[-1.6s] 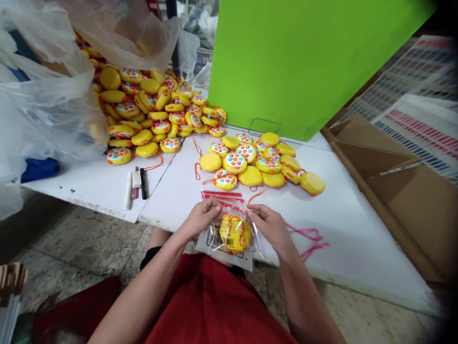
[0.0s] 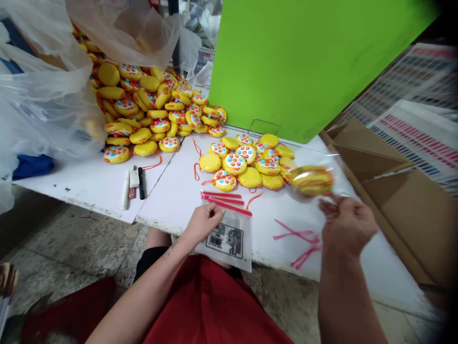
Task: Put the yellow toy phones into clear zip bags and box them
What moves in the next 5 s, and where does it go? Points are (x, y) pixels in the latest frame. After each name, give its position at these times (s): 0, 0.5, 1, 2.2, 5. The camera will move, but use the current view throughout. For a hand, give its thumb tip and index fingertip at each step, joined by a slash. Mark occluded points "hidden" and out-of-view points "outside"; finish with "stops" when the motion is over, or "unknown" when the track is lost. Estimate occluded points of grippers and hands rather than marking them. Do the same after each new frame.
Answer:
yellow toy phone: hidden hidden (302, 202) (235, 211) (221, 227)
small red-handled scissors: (133, 186) (133, 186) (133, 186) (133, 186) (138, 137)
left hand: (225, 211)/(219, 220) (229, 222)/(228, 217) (230, 219)/(228, 214) (245, 239)/(228, 191) (234, 237)/(229, 200)

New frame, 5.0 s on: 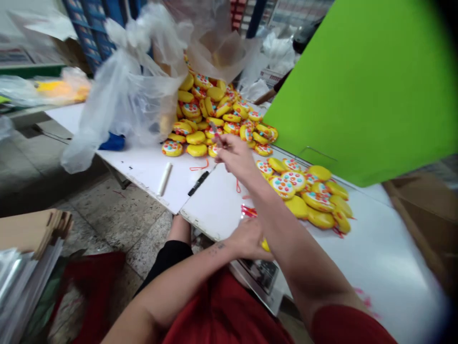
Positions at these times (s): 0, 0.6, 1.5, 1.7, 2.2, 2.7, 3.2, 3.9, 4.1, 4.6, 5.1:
yellow toy phone: (266, 246) (272, 234) stops
small red-handled scissors: (218, 140) (292, 234) (296, 243) (298, 244) (298, 244) (298, 246) (299, 244) (298, 245) (297, 246) (309, 243) (352, 286)
right hand: (217, 150)/(212, 145) (292, 244)/(286, 235) (290, 243)/(286, 242) (290, 242)/(286, 240) (291, 241)/(287, 241) (290, 242)/(288, 244) (291, 242)/(287, 244) (290, 241)/(286, 243) (290, 241)/(287, 243) (304, 237)/(299, 233) (283, 226)/(282, 207)

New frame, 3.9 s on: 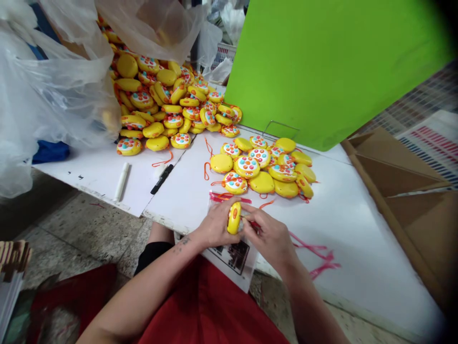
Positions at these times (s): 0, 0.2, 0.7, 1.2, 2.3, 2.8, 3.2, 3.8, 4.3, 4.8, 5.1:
yellow toy phone: (234, 218) (234, 217) (235, 218) (235, 219) (261, 213) (241, 232) (235, 249) (239, 246) (241, 244) (239, 239) (239, 238)
clear plastic bag: (233, 256) (233, 256) (233, 256) (233, 256) (235, 249) (237, 245) (236, 246) (237, 246) (241, 244) (239, 240) (239, 238)
small red-handled scissors: (251, 225) (251, 225) (270, 217) (301, 251) stops
left hand: (241, 236)/(242, 202) (241, 236)/(242, 201) (242, 237)/(243, 200) (241, 236)/(243, 200) (242, 225)/(241, 219) (243, 222)/(241, 221) (244, 221)/(240, 221) (233, 214)/(236, 217) (233, 212)/(239, 211) (232, 212)/(231, 216) (231, 214)/(233, 212)
right hand: (246, 222)/(243, 224) (246, 222)/(244, 224) (265, 213)/(262, 209) (243, 207)/(242, 188) (270, 207)/(270, 196) (261, 213)/(253, 208) (260, 219)/(257, 205) (252, 217)/(249, 203) (289, 210)/(287, 204) (293, 222)/(287, 215) (258, 217)/(259, 216)

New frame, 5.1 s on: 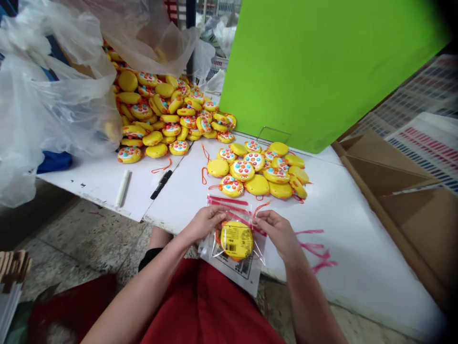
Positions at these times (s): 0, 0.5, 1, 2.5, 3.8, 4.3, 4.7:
yellow toy phone: (236, 240) (238, 240) (291, 203) hidden hidden hidden hidden
clear plastic bag: (236, 240) (238, 240) (294, 202) hidden hidden hidden hidden
yellow toy phone: (232, 186) (232, 186) (232, 186) (266, 214) (237, 262) (238, 247) (240, 250)
left hand: (227, 216)/(230, 214) (220, 218)/(225, 221) (236, 231)/(232, 230) (246, 233)/(245, 226) (242, 229)/(242, 231) (231, 216)/(231, 218) (237, 218)/(243, 218)
right hand: (253, 218)/(255, 218) (262, 221)/(261, 222) (327, 216)/(324, 217) (270, 219)/(276, 202) (258, 220)/(261, 206) (267, 213)/(269, 200) (241, 216)/(237, 200)

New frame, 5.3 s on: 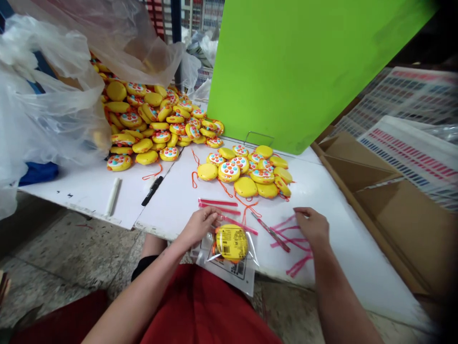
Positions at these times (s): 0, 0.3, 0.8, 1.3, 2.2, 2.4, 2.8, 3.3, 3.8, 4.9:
yellow toy phone: (246, 187) (246, 187) (246, 187) (246, 187) (243, 188) (242, 188) (252, 196) (250, 216) (228, 222) (227, 236)
left hand: (220, 215)/(221, 218) (223, 220)/(222, 223) (219, 216)/(222, 213) (213, 214)/(211, 222) (229, 232)/(225, 224) (229, 232)/(225, 224) (228, 228)/(229, 213) (229, 227)/(230, 223) (229, 226)/(221, 226) (227, 223)/(225, 224)
right hand: (296, 214)/(295, 211) (290, 212)/(292, 205) (246, 218)/(248, 217) (251, 215)/(247, 211) (246, 186)/(249, 178) (240, 187)/(251, 175) (250, 195)/(263, 187) (254, 217)/(260, 202) (230, 210)/(225, 202) (242, 217)/(241, 204)

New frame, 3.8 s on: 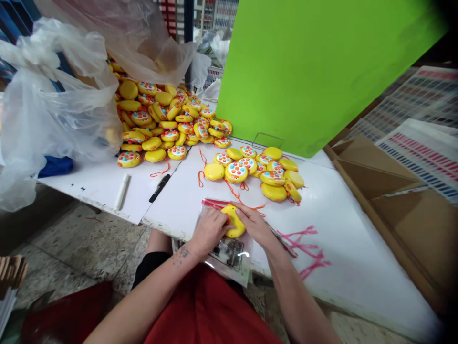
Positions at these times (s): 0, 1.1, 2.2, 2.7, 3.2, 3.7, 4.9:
yellow toy phone: (234, 222) (233, 236) (235, 250) (233, 242) (233, 241) (234, 238) (376, 205)
clear plastic bag: (229, 249) (229, 246) (231, 251) (231, 243) (231, 242) (232, 238) (381, 205)
left hand: (234, 226)/(227, 225) (232, 223)/(230, 224) (233, 221)/(240, 220) (225, 215)/(227, 218) (225, 217)/(224, 222) (221, 215)/(227, 213) (226, 215)/(219, 224)
right hand: (236, 210)/(231, 202) (248, 218)/(247, 205) (236, 212)/(229, 199) (306, 220)/(306, 217) (263, 215)/(261, 214) (255, 221)/(254, 217) unknown

